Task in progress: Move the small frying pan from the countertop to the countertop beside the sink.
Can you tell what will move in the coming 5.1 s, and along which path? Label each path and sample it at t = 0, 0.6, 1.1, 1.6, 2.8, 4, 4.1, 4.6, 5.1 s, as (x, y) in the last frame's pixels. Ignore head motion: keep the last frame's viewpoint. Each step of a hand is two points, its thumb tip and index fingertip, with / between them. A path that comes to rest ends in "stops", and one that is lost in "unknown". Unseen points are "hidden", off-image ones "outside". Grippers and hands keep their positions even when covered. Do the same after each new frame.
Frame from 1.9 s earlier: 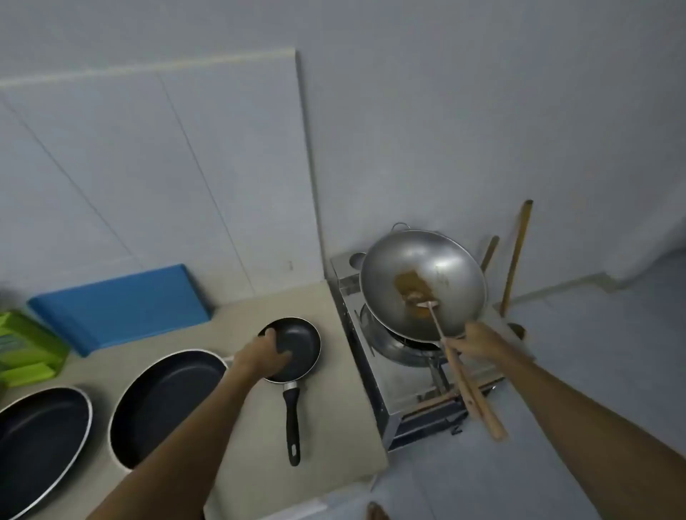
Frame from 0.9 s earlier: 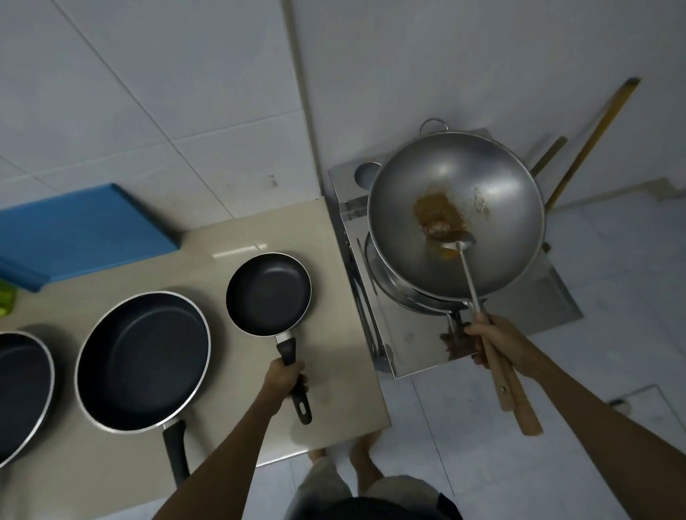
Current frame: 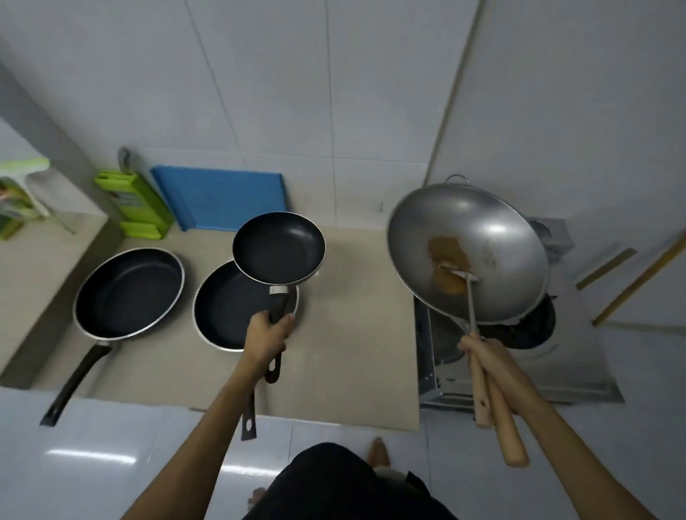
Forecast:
small black frying pan: (279, 249) outside outside outside outside outside outside outside outside
steel wok with spatula: (467, 254) (213, 230) outside outside outside outside outside outside outside
left hand: (291, 316)/(284, 329) outside outside outside outside outside outside outside outside
right hand: (458, 345)/(465, 357) (210, 341)/(211, 351) (6, 344)/(15, 348) outside outside outside outside outside outside

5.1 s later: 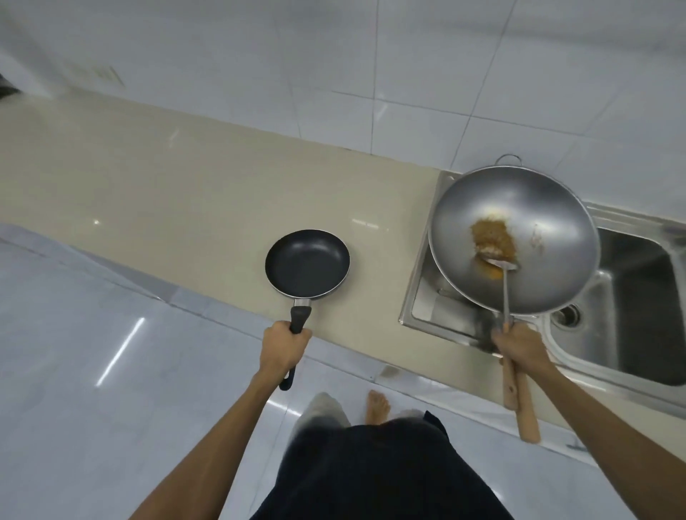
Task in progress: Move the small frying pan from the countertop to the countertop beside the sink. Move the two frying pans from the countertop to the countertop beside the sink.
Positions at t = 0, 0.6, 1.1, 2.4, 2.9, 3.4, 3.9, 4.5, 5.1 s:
small black frying pan: (308, 264) (308, 203) (310, 193) stops
left hand: (304, 335)/(297, 347) (294, 252)/(289, 264) (297, 244)/(287, 244) (573, 306)/(566, 276) outside outside outside outside outside
right hand: (494, 331)/(501, 338) (469, 326)/(477, 330) (459, 329)/(473, 329) outside outside outside outside outside outside

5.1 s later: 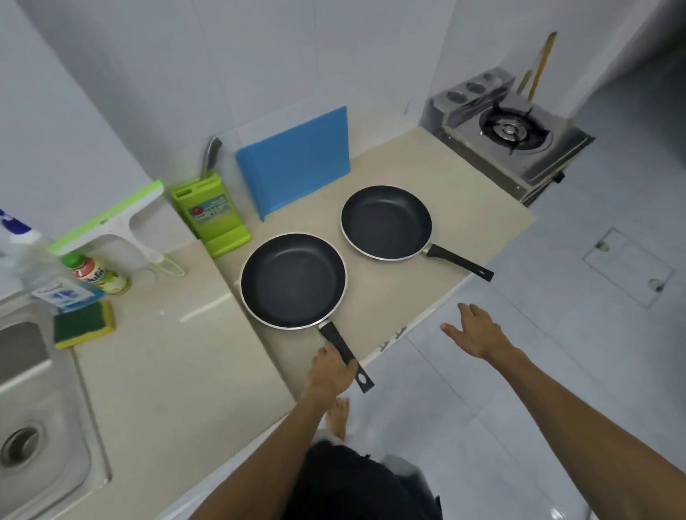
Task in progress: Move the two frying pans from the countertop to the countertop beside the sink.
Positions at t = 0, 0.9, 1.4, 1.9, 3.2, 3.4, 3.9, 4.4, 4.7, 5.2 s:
large black frying pan with silver rim: (294, 280) (299, 277) (291, 281) (286, 262) outside hidden hidden hidden hidden hidden
large black frying pan with silver rim: (386, 223) (392, 221) (390, 220) (396, 189) outside outside outside outside hidden hidden
left hand: (354, 361)/(330, 349) (379, 357)/(349, 359) (350, 342)/(345, 352) (354, 330)/(353, 335) outside outside unknown
right hand: (444, 323)/(463, 305) (464, 273)/(467, 265) (443, 281)/(454, 281) (455, 253)/(462, 254) (69, 489)/(70, 486) outside outside outside unknown

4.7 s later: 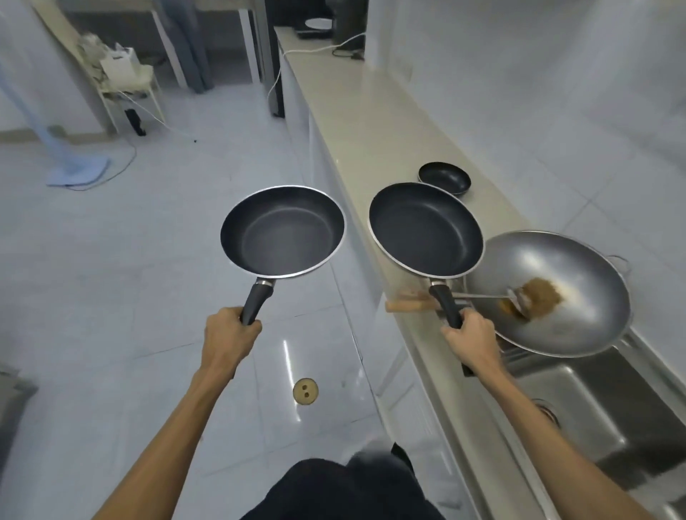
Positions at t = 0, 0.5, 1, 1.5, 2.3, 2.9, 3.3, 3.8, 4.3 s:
large black frying pan with silver rim: (283, 232) (275, 161) (286, 118) (300, 88) (334, 72) (347, 66) (351, 67) (353, 65) (350, 61)
large black frying pan with silver rim: (426, 231) (384, 164) (367, 127) (368, 113) (387, 111) (392, 108) (393, 109) (392, 107) (390, 103)
left hand: (251, 327)/(246, 338) (251, 225)/(248, 231) (262, 163)/(258, 165) (276, 118)/(268, 118) (309, 93)/(304, 95) (323, 86)/(319, 90) (326, 89)/(322, 92) (328, 90)/(325, 89) (322, 90)/(321, 87)
right hand: (447, 332)/(452, 334) (393, 238)/(397, 236) (365, 181)/(369, 180) (348, 154)/(351, 156) (359, 143)/(360, 141) (363, 133)/(363, 135) (364, 131)/(364, 134) (364, 125)/(365, 135) (361, 122)/(362, 133)

